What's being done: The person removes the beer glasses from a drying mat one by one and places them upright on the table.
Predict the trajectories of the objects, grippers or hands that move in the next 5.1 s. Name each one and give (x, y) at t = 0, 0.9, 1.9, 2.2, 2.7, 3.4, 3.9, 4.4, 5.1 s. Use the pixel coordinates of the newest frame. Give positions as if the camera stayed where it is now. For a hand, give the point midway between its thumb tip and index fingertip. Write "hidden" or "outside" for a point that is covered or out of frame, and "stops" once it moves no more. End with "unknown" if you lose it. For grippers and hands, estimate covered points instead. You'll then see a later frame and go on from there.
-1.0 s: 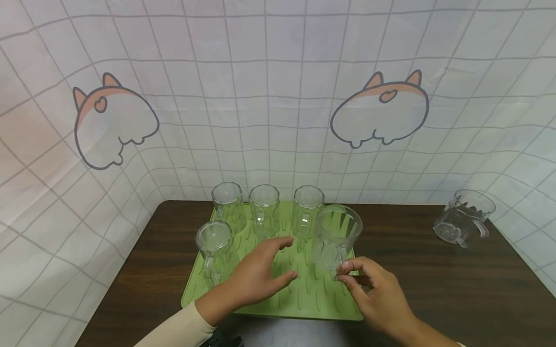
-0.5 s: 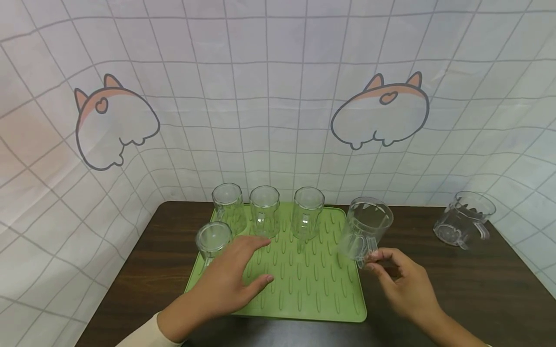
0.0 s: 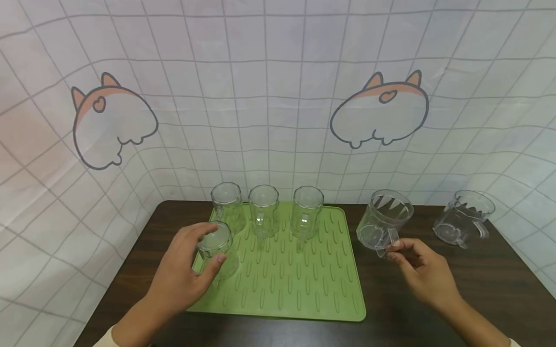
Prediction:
clear glass beer mug: (384, 221) (398, 217) (416, 217) (422, 216) (429, 218) stops
left hand: (224, 238) (188, 256) (202, 281) stops
right hand: (386, 250) (402, 243) (418, 239) (423, 238) (431, 238) (436, 239) (437, 234) (388, 230) (328, 241)

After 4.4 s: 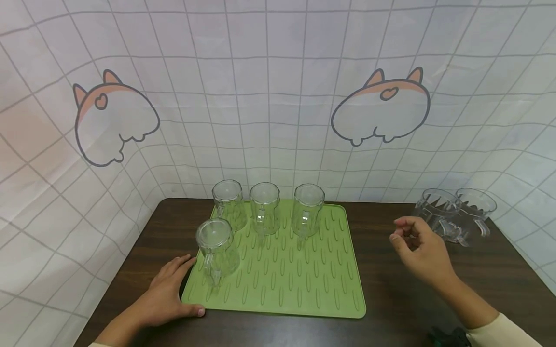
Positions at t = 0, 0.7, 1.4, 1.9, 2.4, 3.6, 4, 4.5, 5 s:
clear glass beer mug: (218, 248) (218, 248) (218, 248) (218, 248) (218, 248) (216, 246) (218, 244) (223, 241) (239, 241)
right hand: (388, 228) (328, 239) (284, 253) (260, 260) (240, 269) (208, 276) (211, 274) (222, 270) (241, 271)

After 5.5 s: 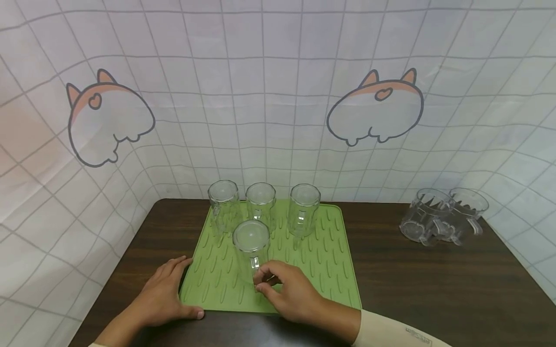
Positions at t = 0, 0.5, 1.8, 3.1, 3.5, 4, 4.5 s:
clear glass beer mug: (252, 250) (270, 250) (299, 246) (309, 243) stops
left hand: (202, 279) (202, 279) (204, 275) (248, 248) (264, 246) (276, 240) (285, 232)
right hand: (256, 279) (273, 279) (302, 275) (312, 270) stops

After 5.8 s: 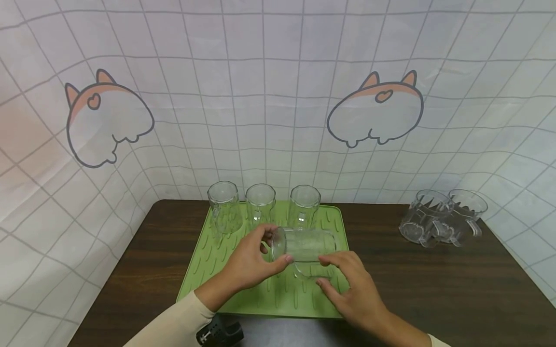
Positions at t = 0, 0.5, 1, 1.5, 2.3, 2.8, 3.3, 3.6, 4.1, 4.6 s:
clear glass beer mug: (303, 246) (301, 244) (301, 243) (304, 242) (306, 246) (302, 247) (304, 249) (308, 248) (331, 241) (352, 232)
left hand: (284, 239) (281, 244) (281, 249) (284, 252) (290, 257) (290, 258) (294, 257) (292, 255) (276, 265) (248, 268)
right hand: (315, 263) (322, 259) (325, 257) (325, 261) (314, 269) (306, 275) (307, 278) (312, 276) (332, 268) (352, 256)

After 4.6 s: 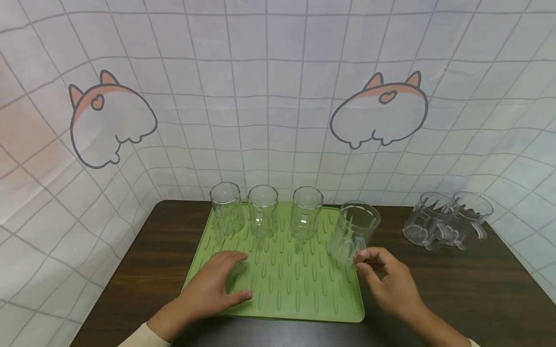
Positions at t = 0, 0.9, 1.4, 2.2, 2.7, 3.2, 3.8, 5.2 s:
clear glass beer mug: (354, 234) (377, 220) (386, 219) (396, 218) stops
left hand: (250, 270) (215, 275) (206, 278) unknown
right hand: (355, 258) (377, 243) (386, 240) (394, 239) (398, 238) (406, 235) (385, 229) (307, 233)

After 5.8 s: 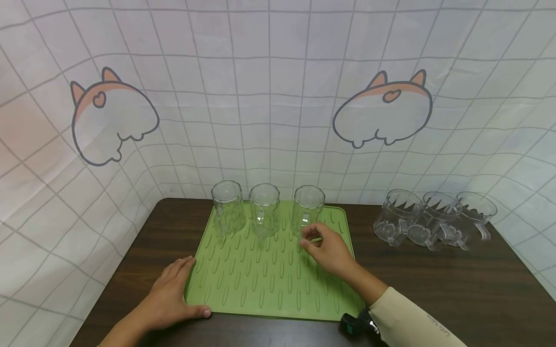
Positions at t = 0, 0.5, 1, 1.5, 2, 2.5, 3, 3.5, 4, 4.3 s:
clear glass beer mug: (308, 211) (310, 211) (312, 213) (326, 220) (333, 225) (333, 227) (332, 227) (328, 227) stops
right hand: (300, 235) (304, 235) (310, 238) (322, 244) (330, 251) (334, 254) (333, 254) stops

